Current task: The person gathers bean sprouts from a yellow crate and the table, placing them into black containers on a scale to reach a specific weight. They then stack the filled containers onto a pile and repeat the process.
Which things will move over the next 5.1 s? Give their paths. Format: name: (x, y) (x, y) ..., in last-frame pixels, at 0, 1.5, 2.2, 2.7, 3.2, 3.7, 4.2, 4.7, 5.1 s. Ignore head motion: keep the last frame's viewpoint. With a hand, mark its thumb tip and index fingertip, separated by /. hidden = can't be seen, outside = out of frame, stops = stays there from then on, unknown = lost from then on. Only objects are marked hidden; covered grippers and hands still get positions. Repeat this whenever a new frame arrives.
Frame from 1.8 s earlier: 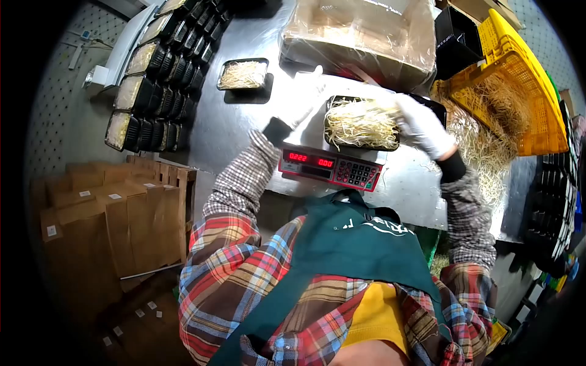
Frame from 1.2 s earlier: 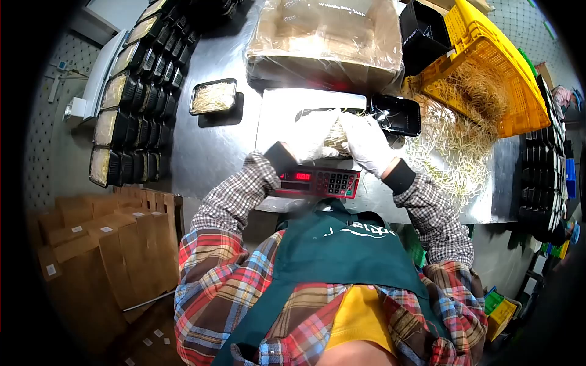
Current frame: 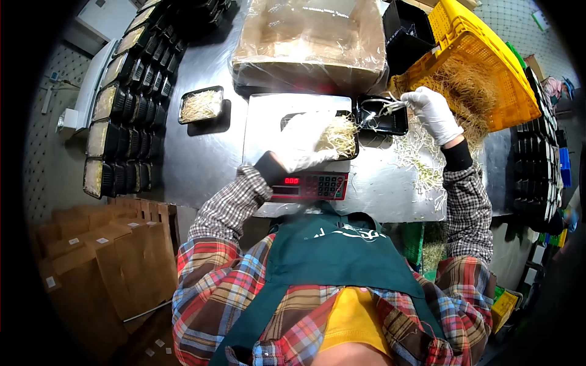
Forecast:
left hand: (331, 152)/(332, 114) (325, 129)/(320, 115) (316, 124)/(316, 113) (302, 134)/(306, 120) (266, 149)/(259, 129) (255, 177)/(248, 175) (272, 201)/(269, 204) (354, 219)/(355, 217) (396, 198)/(389, 198)
right hand: (408, 103)/(405, 100) (325, 133)/(325, 117) (322, 127)/(319, 117) (352, 122)/(344, 112) (375, 131)/(370, 122) (369, 141)/(370, 128) (345, 198)/(345, 194) (383, 184)/(384, 179) (422, 152)/(419, 154)

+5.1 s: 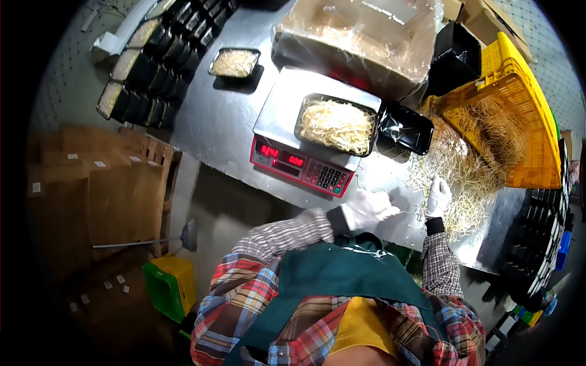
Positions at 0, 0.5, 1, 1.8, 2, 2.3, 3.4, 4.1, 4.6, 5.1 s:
clear plastic lid: hidden hidden hidden (358, 78) (342, 119) (341, 122) (339, 126) (335, 125) (334, 126) (336, 131)
left hand: (394, 212)/(386, 210) (338, 28)/(339, 26) (345, 44)/(343, 41) (352, 111)/(372, 49) (312, 105)/(315, 78) (337, 109)/(345, 82) (343, 119)/(339, 96) (314, 99)/(313, 98) (301, 127)/(299, 126) (319, 125)/(319, 114)
right hand: (435, 178)/(432, 179) (414, 177)/(410, 173) (422, 214)/(417, 212) (408, 100)/(406, 80) (379, 112)/(382, 99) (371, 107)/(375, 107) (365, 134)/(371, 146) (366, 134)/(370, 146) (362, 136)/(367, 148) (346, 129)/(362, 92)

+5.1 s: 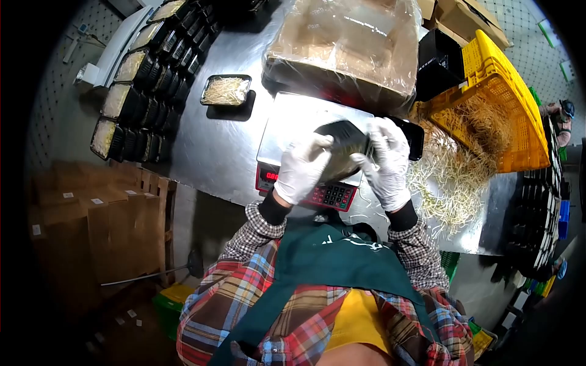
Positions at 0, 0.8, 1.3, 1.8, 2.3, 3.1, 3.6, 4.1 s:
black container of bean sprouts: (342, 150) (337, 162) (252, 106) (222, 87) (224, 84) (235, 81) stops
clear plastic lid: (344, 157) (280, 121) (250, 106) (219, 84) (224, 80) (230, 78) stops
black plastic container: (409, 140) (409, 140) (409, 140) (409, 140) (409, 140) (400, 134) (400, 130) (434, 125)
black plastic container: hidden hidden hidden hidden hidden (402, 139) (407, 136) (450, 137)
left hand: (329, 154)/(328, 144) (328, 179)/(330, 171) (216, 111)/(213, 105) (206, 80)/(188, 74) (226, 72)/(213, 64) (391, 151)/(396, 148) (400, 151)/(404, 142) (438, 150)/(442, 143)
right hand: (354, 155)/(368, 122) (337, 185)/(340, 165) (380, 143)/(391, 123) (363, 171)/(368, 159) (397, 183)/(399, 177) (408, 181)/(406, 171) (394, 218)/(393, 209) (415, 187)/(412, 180)

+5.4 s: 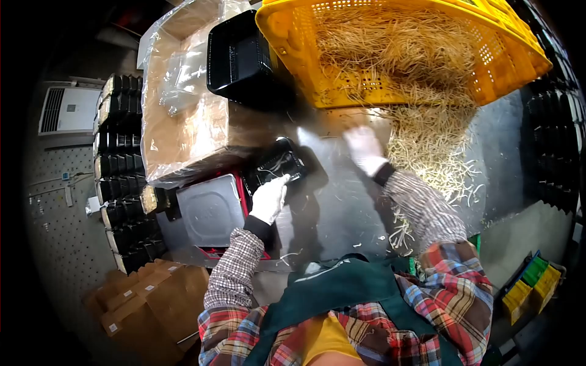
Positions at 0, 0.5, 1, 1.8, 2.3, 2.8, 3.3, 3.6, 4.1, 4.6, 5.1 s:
black plastic container: (275, 167) (247, 173) (199, 206) (204, 201) stops
loose pile of bean sprouts: (430, 156) (431, 182) (428, 166) (417, 173) (417, 173) (417, 173) (412, 177) (407, 174) (416, 174) (399, 179) (400, 178)
bunch of bean sprouts: hidden hidden hidden (431, 73) (446, 62) (392, 154) (391, 154) (383, 149) (409, 152) (362, 216) (362, 202)
left hand: (285, 187)/(288, 177) (274, 206)/(270, 194) (219, 217)/(205, 198) (403, 62)/(409, 34) (412, 56)/(416, 45) (360, 146)/(344, 107) (365, 173)/(363, 139) (354, 150)/(355, 123) (352, 166)/(355, 128) (358, 248)/(343, 206) (346, 206)/(342, 193)
right hand: (352, 141)/(348, 132) (348, 250)/(338, 239) (467, 146)/(481, 126) (460, 57)/(450, 41) (474, 59)/(467, 35) (457, 140)/(449, 82) (418, 179)/(404, 131) (412, 163)/(391, 123) (448, 155)/(437, 129) (385, 251)/(372, 214) (391, 208)/(370, 183)

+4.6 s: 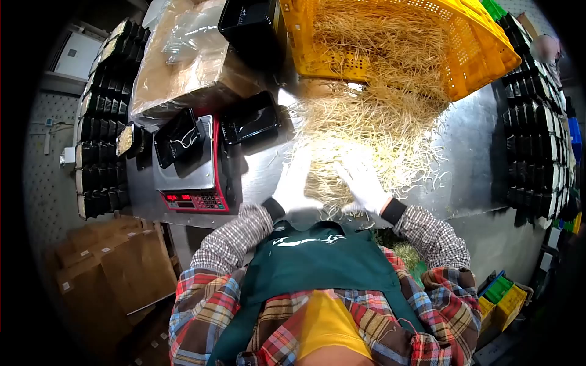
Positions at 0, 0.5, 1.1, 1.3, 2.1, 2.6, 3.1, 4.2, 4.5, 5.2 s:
black plastic container: (178, 137) (178, 137) (178, 137) (178, 137) (178, 137) (178, 137) (178, 137) (179, 135) (184, 133) (225, 145)
loose pile of bean sprouts: (366, 151) (368, 150) (365, 143) (364, 149) (363, 153) (358, 153) (342, 150) (281, 158) stops
bunch of bean sprouts: (327, 167) (329, 155) (322, 155) (329, 169) (306, 164) (335, 134) (298, 157) (300, 142) (313, 138) (220, 145)
left hand: (319, 203)/(309, 155) (312, 160)/(310, 148) (304, 156)/(305, 148) (298, 170)/(301, 160) (293, 172)/(299, 146) (302, 162)/(307, 153) (297, 212)/(292, 193) (163, 149)/(148, 148) (166, 146)/(163, 138) (196, 130)/(203, 116)
right hand: (346, 210)/(336, 164) (355, 162)/(338, 131) (347, 159)/(332, 139) (369, 154)/(363, 151) (327, 173)/(318, 138) (359, 142)/(358, 131) (297, 174)/(302, 123) (304, 163)/(315, 125) (307, 150)/(320, 124) (227, 152)/(217, 128)

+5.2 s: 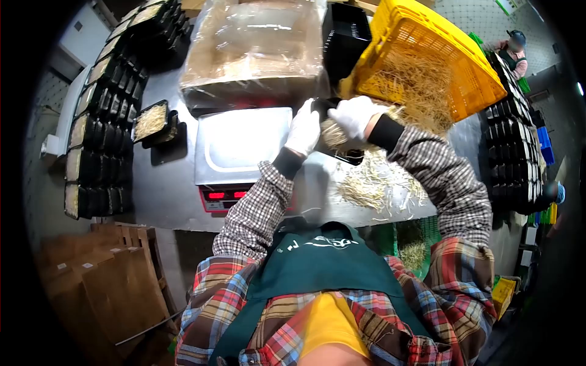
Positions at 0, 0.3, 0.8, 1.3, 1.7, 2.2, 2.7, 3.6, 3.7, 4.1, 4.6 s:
black plastic container: (337, 133) (262, 144) (258, 146) (251, 149) (264, 150) (261, 147) (252, 146) (259, 145) (260, 146) (265, 148) (265, 148)
bunch of bean sprouts: (339, 131) (259, 144) (253, 146) (250, 148) (268, 149) (264, 146) (252, 145) (264, 146) (262, 145) (266, 148) (266, 148)
left hand: (314, 112)/(316, 101) (246, 140)/(235, 129) (254, 163)/(240, 136) (221, 163)/(216, 124) (260, 156)/(262, 129) (260, 169)/(259, 128) (234, 173)/(227, 130) (258, 142)/(261, 126) (258, 140)/(259, 124) (219, 72)/(216, 63) (258, 32)/(249, 26)
right hand: (351, 137)/(336, 115) (256, 148)/(244, 130) (249, 155)/(238, 135) (271, 156)/(251, 114) (295, 147)/(288, 120) (327, 117)/(324, 113) (278, 153)/(269, 125) (271, 141)/(273, 127) (267, 144)/(270, 130) (336, 133)/(338, 121) (362, 163)/(366, 154)

